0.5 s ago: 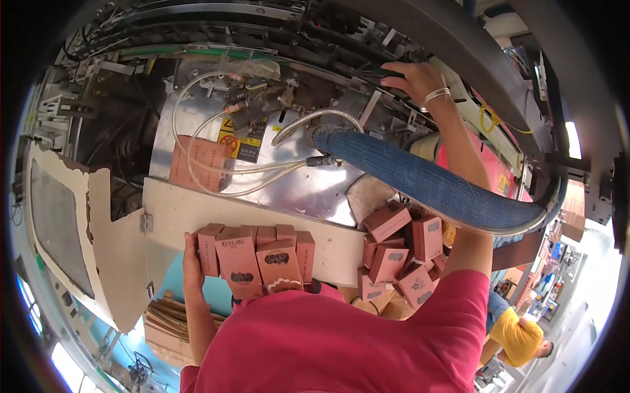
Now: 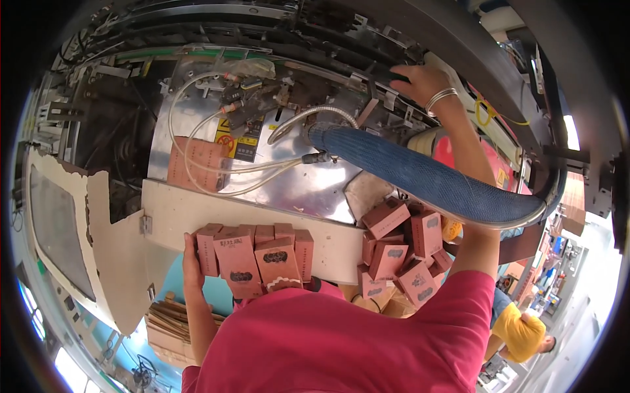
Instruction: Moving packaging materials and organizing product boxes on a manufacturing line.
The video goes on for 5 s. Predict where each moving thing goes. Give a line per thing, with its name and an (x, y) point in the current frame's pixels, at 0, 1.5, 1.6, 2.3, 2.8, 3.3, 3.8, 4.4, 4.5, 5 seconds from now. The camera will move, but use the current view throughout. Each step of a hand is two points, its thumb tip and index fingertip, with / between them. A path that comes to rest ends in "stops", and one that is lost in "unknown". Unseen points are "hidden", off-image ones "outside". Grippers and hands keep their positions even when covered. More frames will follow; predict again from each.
right hand: (396, 81)/(398, 68) (387, 77)/(386, 66) (388, 78)/(387, 66) (442, 110)/(452, 95) (416, 51)/(420, 34) (411, 46)/(413, 32) unknown

